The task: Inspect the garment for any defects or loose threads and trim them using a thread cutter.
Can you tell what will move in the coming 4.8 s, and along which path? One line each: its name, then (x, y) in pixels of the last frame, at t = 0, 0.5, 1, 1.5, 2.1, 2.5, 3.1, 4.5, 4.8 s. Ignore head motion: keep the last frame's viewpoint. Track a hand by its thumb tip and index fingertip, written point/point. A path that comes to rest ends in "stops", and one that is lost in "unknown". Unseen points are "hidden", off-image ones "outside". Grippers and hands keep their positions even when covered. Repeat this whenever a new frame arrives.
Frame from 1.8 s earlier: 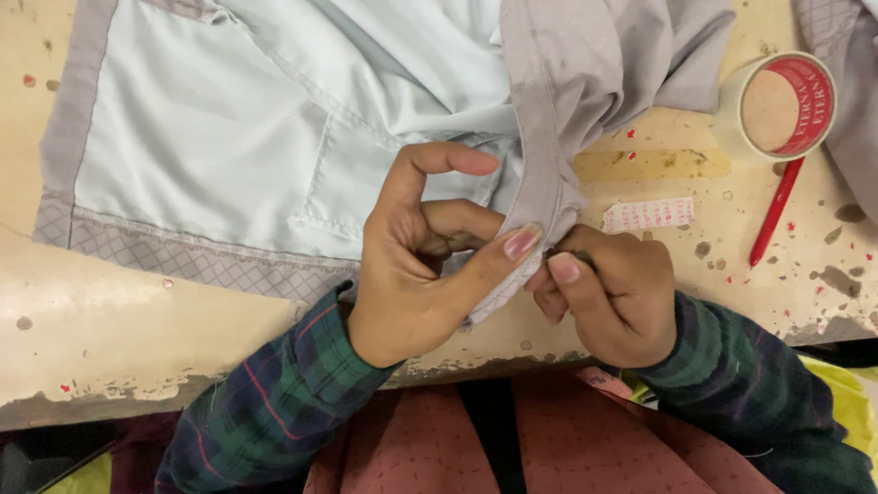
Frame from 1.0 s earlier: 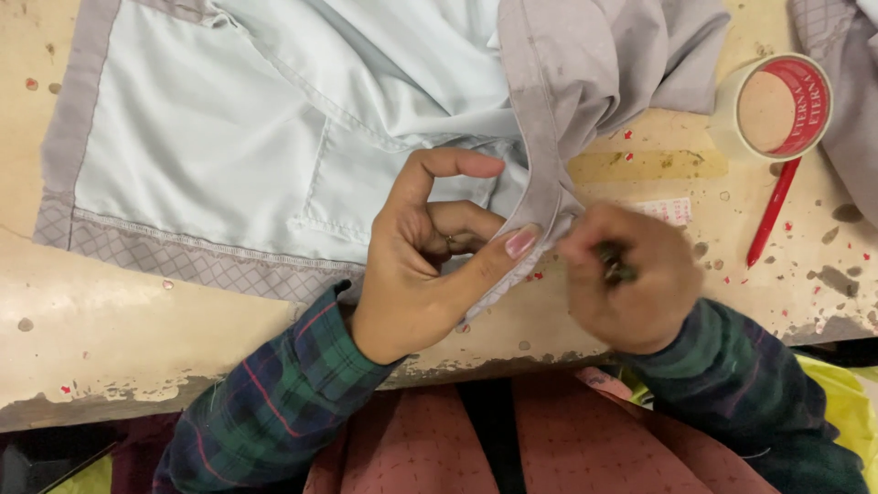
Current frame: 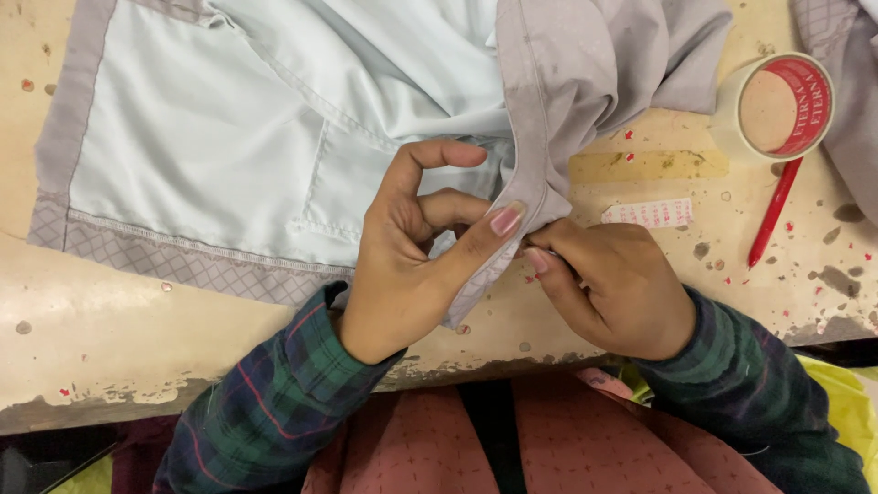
green thread cutter: hidden hidden hidden hidden (589, 275) (593, 268) (621, 235) (841, 119) outside
left hand: (513, 214)/(482, 162) (514, 217)/(486, 166) (518, 221)/(488, 167) (515, 222)/(486, 166) (516, 221)/(486, 169) (520, 226)/(492, 170) (526, 227)/(487, 175) (518, 206)/(488, 158) (541, 210)/(533, 165)
right hand: (537, 259)/(532, 259) (538, 260)/(536, 262) (588, 253)/(557, 254) (539, 262)/(528, 254) (553, 265)/(533, 266) (545, 252)/(552, 258) (560, 223)/(573, 211) (815, 94)/(809, 61) outside

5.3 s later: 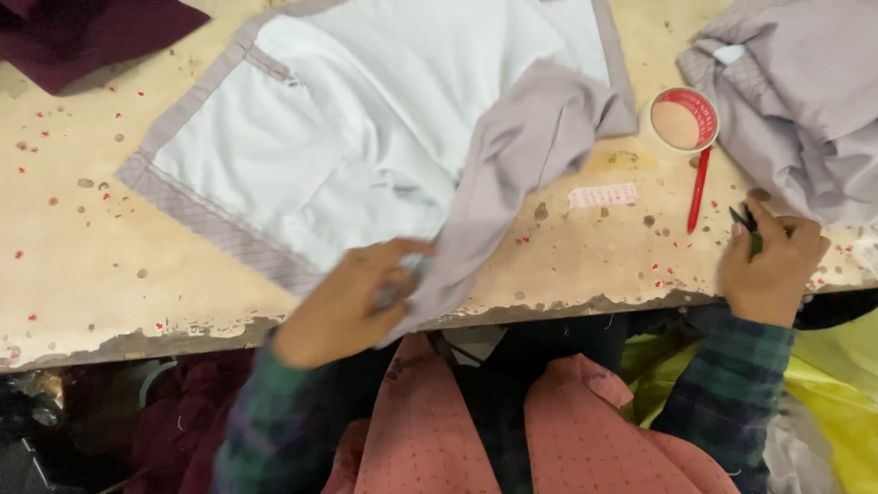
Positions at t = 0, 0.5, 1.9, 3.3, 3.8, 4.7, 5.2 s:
grey shirt with pale blue lining: (398, 137) (349, 171) (336, 191) (339, 72) (415, 186) (414, 193) (418, 201)
left hand: (400, 298)/(433, 254) (293, 259)/(270, 216) (219, 249)/(204, 271) outside (252, 273)/(209, 238) (324, 240)/(303, 206) (349, 243)/(309, 197)
right hand: (742, 225)/(756, 195) (590, 221)/(567, 185) (511, 233)/(506, 190) (795, 166)/(792, 152) (664, 275)/(663, 248) (586, 225)/(593, 179) (590, 229)/(603, 183)

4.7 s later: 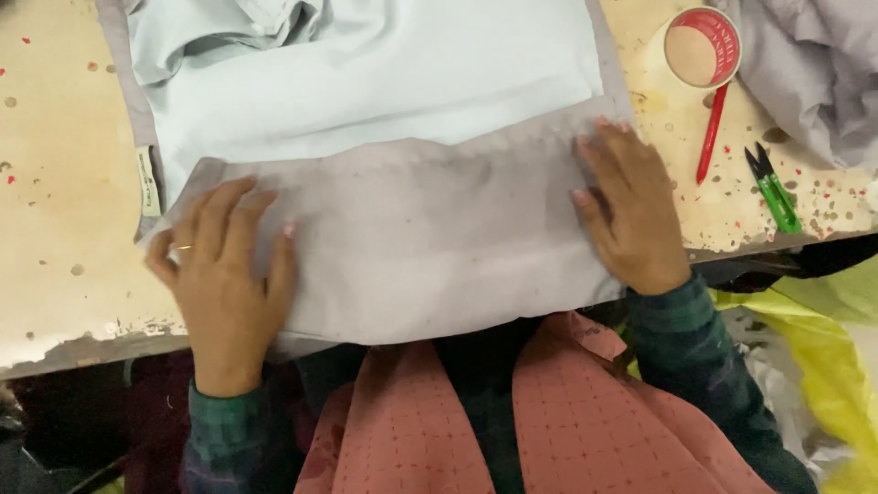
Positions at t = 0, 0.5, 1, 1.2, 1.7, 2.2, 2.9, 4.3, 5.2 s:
grey shirt with pale blue lining: (391, 165) (397, 173) (400, 131) (397, 124) (410, 131) (424, 151) (411, 182) (413, 198) (403, 172)
left hand: (291, 231)/(261, 191) (321, 230)/(267, 179) (302, 124)/(266, 61) (376, 182)/(353, 128) (345, 243)/(281, 189) (111, 34)/(117, 38) (292, 258)/(298, 245) (187, 130)/(166, 123) (305, 233)/(237, 175)
right hand: (588, 193)/(595, 138) (592, 196)/(606, 142) (564, 103)/(583, 46) (540, 156)/(559, 89) (545, 192)/(560, 123) (569, 175)/(595, 109) (536, 115)/(503, 86) (567, 28)/outside (559, 206)/(543, 187)

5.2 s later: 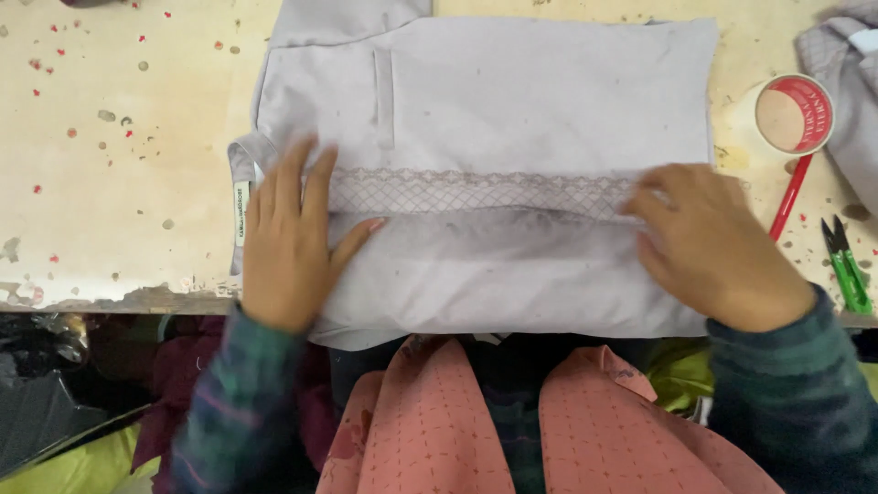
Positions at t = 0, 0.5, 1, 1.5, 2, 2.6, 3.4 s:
grey shirt with pale blue lining: (480, 178) (475, 170) (472, 173) (481, 178) (497, 191) stops
left hand: (381, 220)/(332, 154) (384, 260)/(326, 217) (386, 263)/(324, 224) (411, 271)/(330, 211) (423, 279)/(344, 216) (427, 281)/(348, 216) (432, 281)/(341, 221)
right hand: (629, 238)/(614, 215) (359, 210)/(324, 197) (366, 214)/(323, 202) (511, 244)/(492, 200) (751, 216)/(748, 213) (713, 219)/(728, 216) (730, 221)/(750, 228)

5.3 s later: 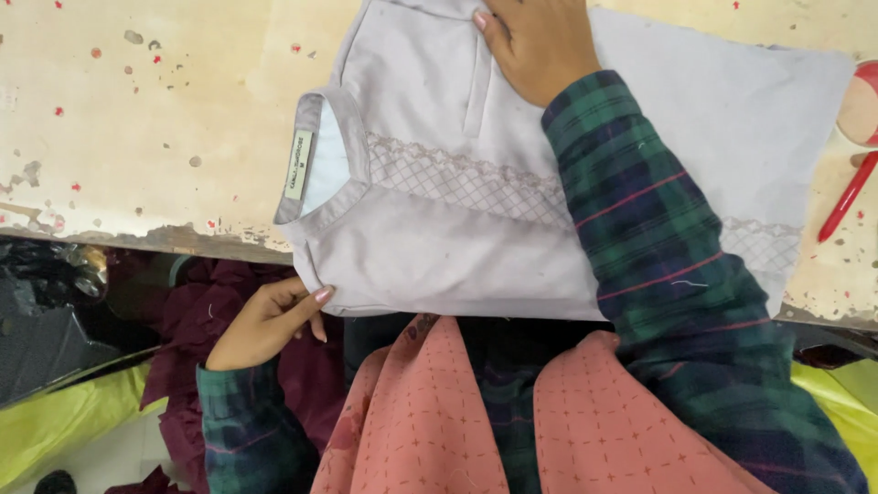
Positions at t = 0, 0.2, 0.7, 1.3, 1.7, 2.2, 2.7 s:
grey shirt with pale blue lining: (535, 178) (537, 177) (491, 207) (517, 118) (539, 126) (519, 147) (533, 154)
left hand: (330, 296)/(327, 321) (331, 296)/(337, 313) (316, 217)/(319, 225) (295, 219)/(315, 179) (557, 245)/(552, 179) (550, 267)/(537, 176) (253, 99)/(216, 57)

